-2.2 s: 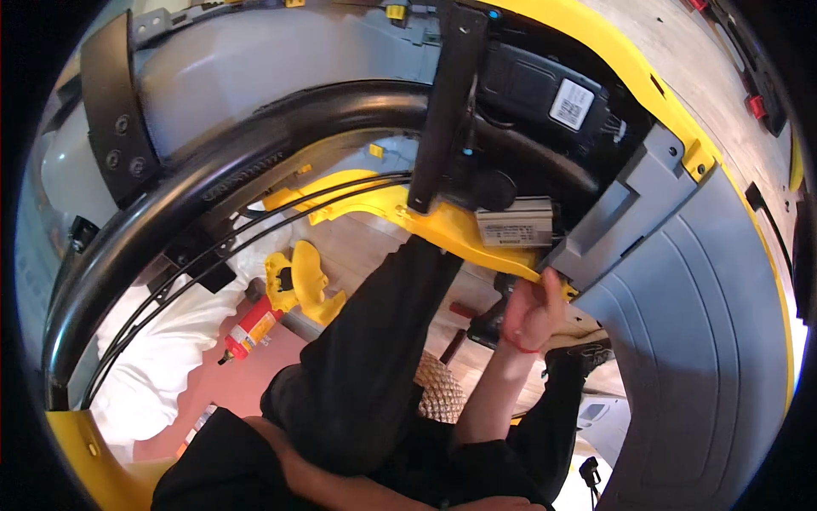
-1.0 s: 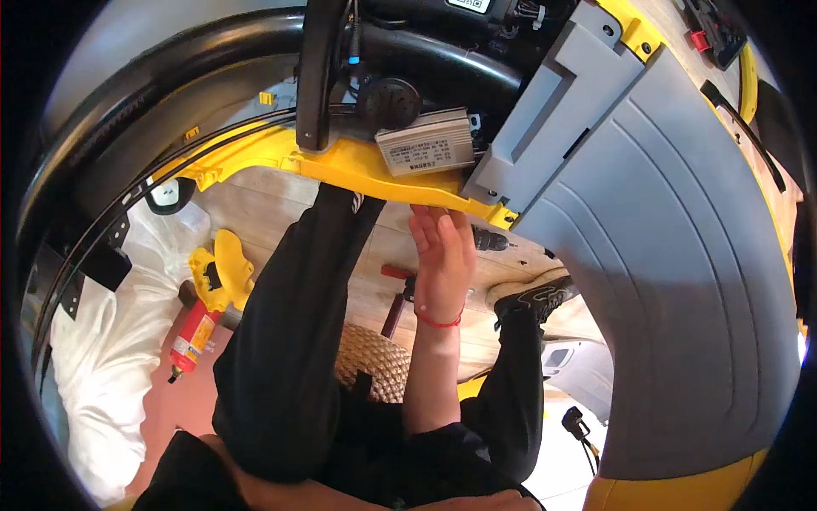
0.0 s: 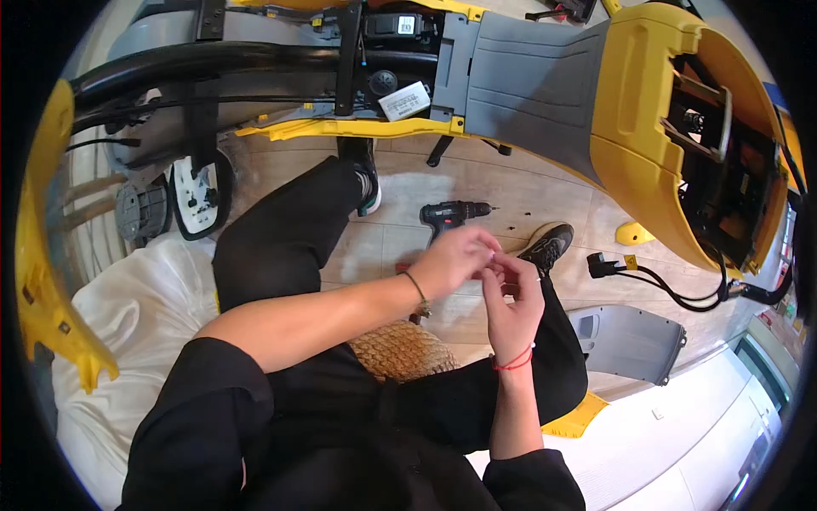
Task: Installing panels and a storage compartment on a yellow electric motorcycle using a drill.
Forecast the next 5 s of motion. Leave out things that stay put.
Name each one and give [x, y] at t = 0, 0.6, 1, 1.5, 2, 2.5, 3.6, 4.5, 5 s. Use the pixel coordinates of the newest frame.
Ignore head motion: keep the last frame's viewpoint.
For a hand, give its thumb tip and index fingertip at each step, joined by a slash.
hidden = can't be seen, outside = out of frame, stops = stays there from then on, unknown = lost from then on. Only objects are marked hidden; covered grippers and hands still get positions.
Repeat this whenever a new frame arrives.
black power cable with plug and yellow tag: [613, 267] [613, 267] [613, 267] [613, 267] [613, 267] [613, 267] [613, 267] [570, 325] [563, 280]
small dark screw: [493, 259] [496, 256] [527, 254] [500, 252] [485, 251] [476, 250] hidden hidden hidden
left hand: [487, 245]/[494, 245] [493, 257]/[500, 252] [527, 251]/[525, 254] [511, 280]/[508, 279] [494, 341]/[487, 342] [502, 302]/[489, 314] [292, 335]/[272, 307] [280, 321]/[257, 293] [259, 311]/[228, 277]
right hand: [492, 273]/[502, 261] [487, 265]/[495, 258] [533, 261]/[529, 253] [495, 258]/[494, 256] [485, 254]/[487, 251] [472, 251]/[474, 251] [558, 265]/[583, 258] [567, 300]/[574, 275] [541, 272]/[580, 250]

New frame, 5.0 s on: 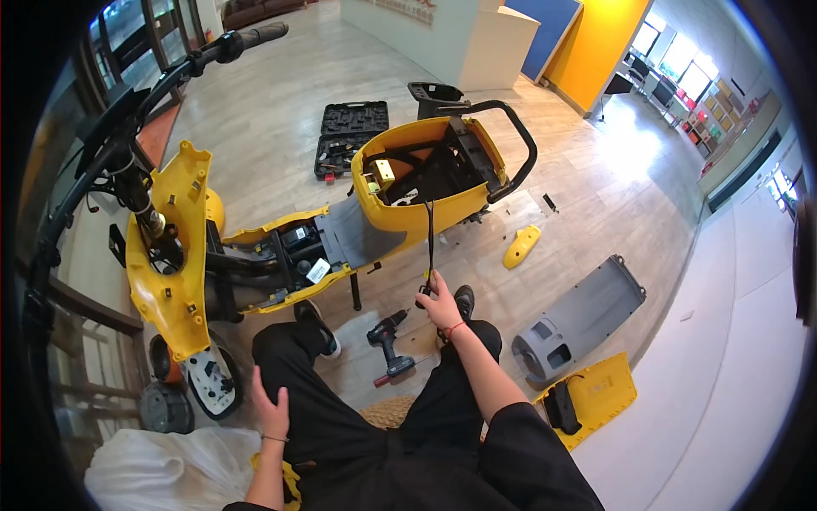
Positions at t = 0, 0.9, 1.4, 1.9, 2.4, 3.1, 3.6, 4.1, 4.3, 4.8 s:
black power cable with plug and yellow tag: [428, 284] [430, 258] stops
wicker chair with wooden frame: [387, 414] [392, 430] [428, 441] [429, 384] [485, 409] stops
left hand: [280, 391]/[257, 370] [280, 461]/[280, 454] [288, 452]/[290, 453] [312, 398]/[319, 398] [293, 380]/[290, 375] [302, 352]/[270, 336] [297, 332]/[264, 321] [295, 329]/[261, 317] [297, 326]/[266, 315] [318, 342]/[287, 323]
right hand: [420, 293]/[436, 271] [487, 449]/[487, 451] [530, 476]/[528, 471] [526, 417]/[526, 412] [496, 347]/[511, 323] [444, 337]/[477, 310] [439, 330]/[468, 308] [442, 324]/[464, 307] [445, 322]/[467, 307] [448, 327]/[469, 311]

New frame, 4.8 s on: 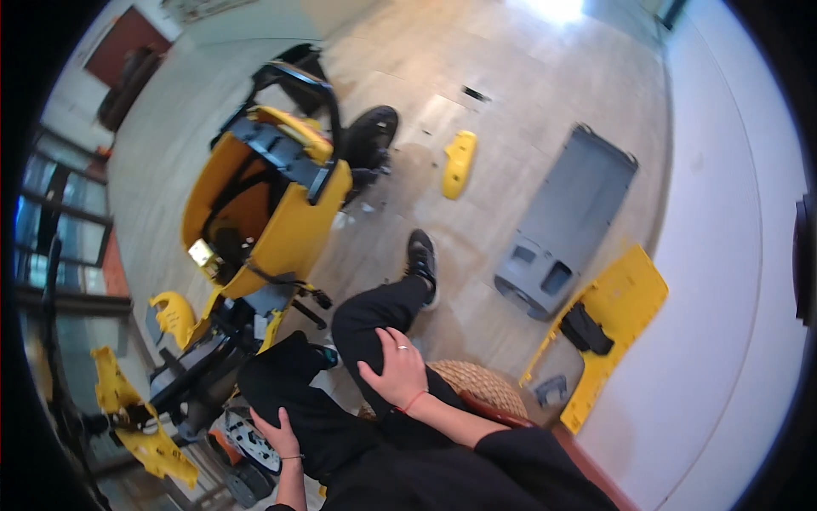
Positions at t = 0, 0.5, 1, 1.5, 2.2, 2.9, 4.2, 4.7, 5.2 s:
left hand: [281, 410]/[252, 406] [294, 416]/[260, 412] [353, 485]/[356, 483] [416, 486]/[419, 481] [395, 482]/[395, 475] [367, 490]/[369, 486] [203, 269]/[193, 244] [174, 206]/[181, 206] [219, 175]/[228, 179]
right hand: [367, 363]/[385, 330] [374, 359]/[389, 326] [392, 325]/[402, 290] [373, 295]/[365, 262] [377, 300]/[373, 266] [366, 321]/[363, 287] [322, 79]/[333, 79] [320, 110]/[324, 107] [329, 91]/[333, 92]

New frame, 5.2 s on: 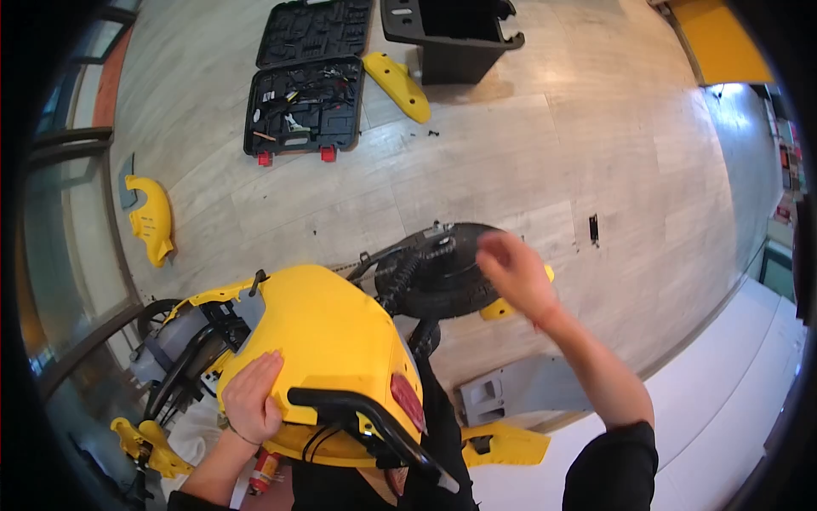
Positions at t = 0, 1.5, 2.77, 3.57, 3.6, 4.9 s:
black plastic storage bin: [453, 34] [469, 74] hidden outside outside [338, 473]
left hand: [275, 393]/[278, 361] [282, 400]/[282, 369] [213, 478]/[236, 429] outside outside [291, 478]/[317, 475]
right hand: [484, 257]/[487, 244] [505, 122]/[511, 115] unknown

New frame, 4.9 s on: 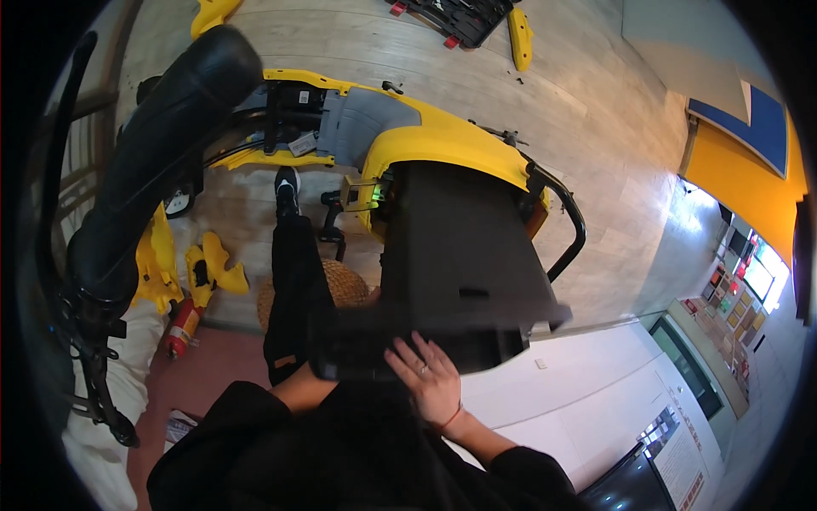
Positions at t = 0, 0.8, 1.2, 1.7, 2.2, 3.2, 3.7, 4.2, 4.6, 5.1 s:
black plastic storage bin: [449, 275] [414, 251] [421, 234] [420, 233] [413, 234] [419, 243] [255, 264] [269, 226] [383, 327] [432, 331]
black power cable with plug and yellow tag: hidden hidden hidden hidden [398, 333] [392, 328] [389, 317] [397, 318] [406, 321] [405, 334]
left hand: [367, 290]/[391, 289] [365, 287]/[365, 267] [401, 302]/[404, 289] [411, 323]/[414, 310] [402, 323]/[413, 318] [461, 211]/[473, 189] [111, 345]/[103, 255] [165, 373]/[172, 349] [317, 443]/[323, 408] [370, 419]/[377, 397]
right hand: [412, 375]/[392, 352] [428, 308]/[413, 285] [411, 286]/[401, 262] [409, 296]/[405, 265] [400, 336]/[421, 319] [387, 325]/[385, 322] [385, 319]/[382, 313] [390, 317]/[386, 312] [399, 321]/[397, 310] [405, 331]/[397, 328]

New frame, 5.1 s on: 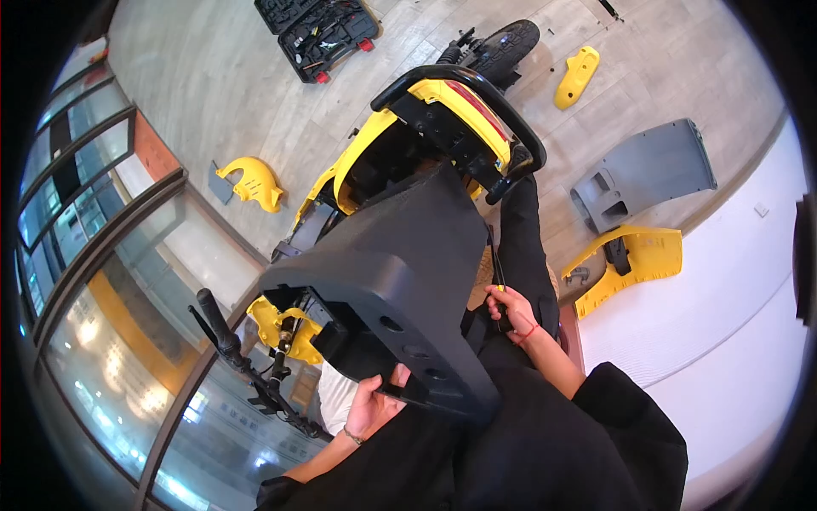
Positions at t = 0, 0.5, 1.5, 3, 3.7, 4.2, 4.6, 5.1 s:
black plastic storage bin: [389, 300] [382, 251] [425, 180] [421, 181] [424, 180] stops
black power cable with plug and yellow tag: [499, 291] [496, 296] [515, 296] [476, 309] [469, 266] [457, 244] stops
left hand: [373, 379]/[397, 364] [377, 335]/[396, 321] [444, 280]/[437, 249] [441, 262]/[443, 231] [440, 260]/[435, 231] [444, 258]/[436, 226] stops
right hand: [494, 289]/[488, 289] [490, 296]/[483, 295] [512, 312]/[513, 289] [479, 348]/[474, 308] [462, 257]/[468, 243] [464, 252]/[461, 240] stops

